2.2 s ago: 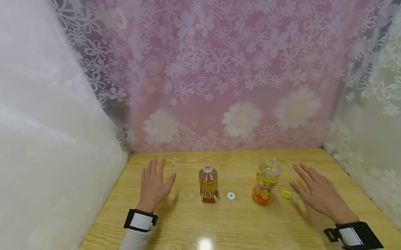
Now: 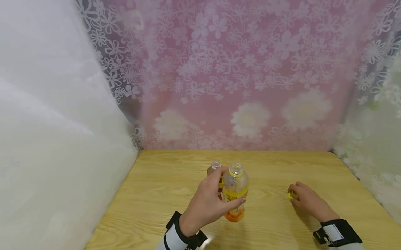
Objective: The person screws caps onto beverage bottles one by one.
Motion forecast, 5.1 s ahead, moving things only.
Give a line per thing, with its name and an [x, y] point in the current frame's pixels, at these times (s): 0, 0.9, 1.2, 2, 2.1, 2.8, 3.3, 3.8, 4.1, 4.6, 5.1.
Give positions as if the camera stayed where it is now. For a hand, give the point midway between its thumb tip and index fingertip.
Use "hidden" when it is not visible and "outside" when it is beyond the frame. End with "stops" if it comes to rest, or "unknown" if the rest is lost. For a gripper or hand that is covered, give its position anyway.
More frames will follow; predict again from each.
round tea bottle with yellow label: [235, 194] [240, 197] [240, 196] [240, 197] stops
yellow bottle cap: [292, 196] [246, 164] [243, 169] [242, 171] [243, 171] [245, 169] [245, 169] [243, 170] [247, 170] stops
right hand: [290, 197] [247, 167] [243, 171] [242, 172] [243, 172] [241, 168] [242, 171] [245, 170] [243, 172] [248, 173] [250, 172]

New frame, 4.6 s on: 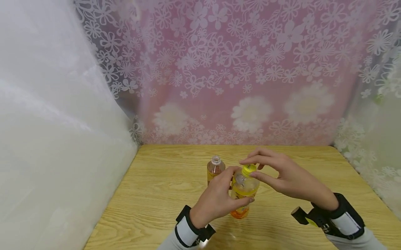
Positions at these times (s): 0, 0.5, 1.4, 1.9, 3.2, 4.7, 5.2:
round tea bottle with yellow label: [243, 193] [243, 194] [246, 193] [243, 194] [243, 194] [243, 199] [172, 174]
yellow bottle cap: [249, 169] [248, 170] [251, 169] [247, 166] [247, 167] [247, 175] [165, 151]
left hand: [251, 184] [251, 183] [253, 184] [250, 182] [251, 186] [251, 188] [178, 165]

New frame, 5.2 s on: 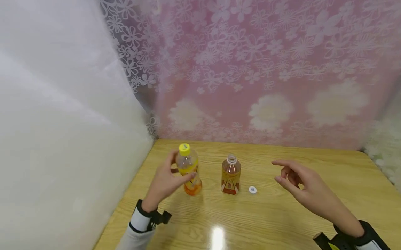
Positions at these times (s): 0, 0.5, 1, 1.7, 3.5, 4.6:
round tea bottle with yellow label: [189, 172] [174, 134] stops
square amber tea bottle: [231, 176] [231, 176] [231, 176] [231, 176] [252, 205] [250, 201]
yellow bottle cap: [184, 149] [170, 118] [168, 116] stops
white bottle cap: [253, 190] [253, 190] [253, 190] [253, 190] hidden [254, 179]
left hand: [195, 162] [175, 128] [173, 128] [222, 156] [259, 195] [257, 192]
right hand: [274, 171] [278, 175] [278, 179] [278, 179] unknown

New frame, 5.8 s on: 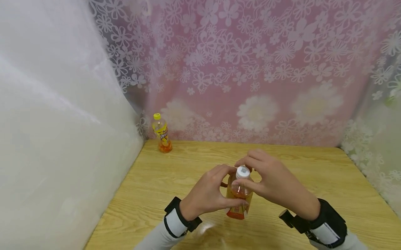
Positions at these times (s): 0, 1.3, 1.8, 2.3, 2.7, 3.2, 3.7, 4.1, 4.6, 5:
right hand: [238, 176] [248, 177] [246, 174] [247, 175] [244, 174] [244, 171] [244, 171] [245, 172] [245, 169] [245, 172]

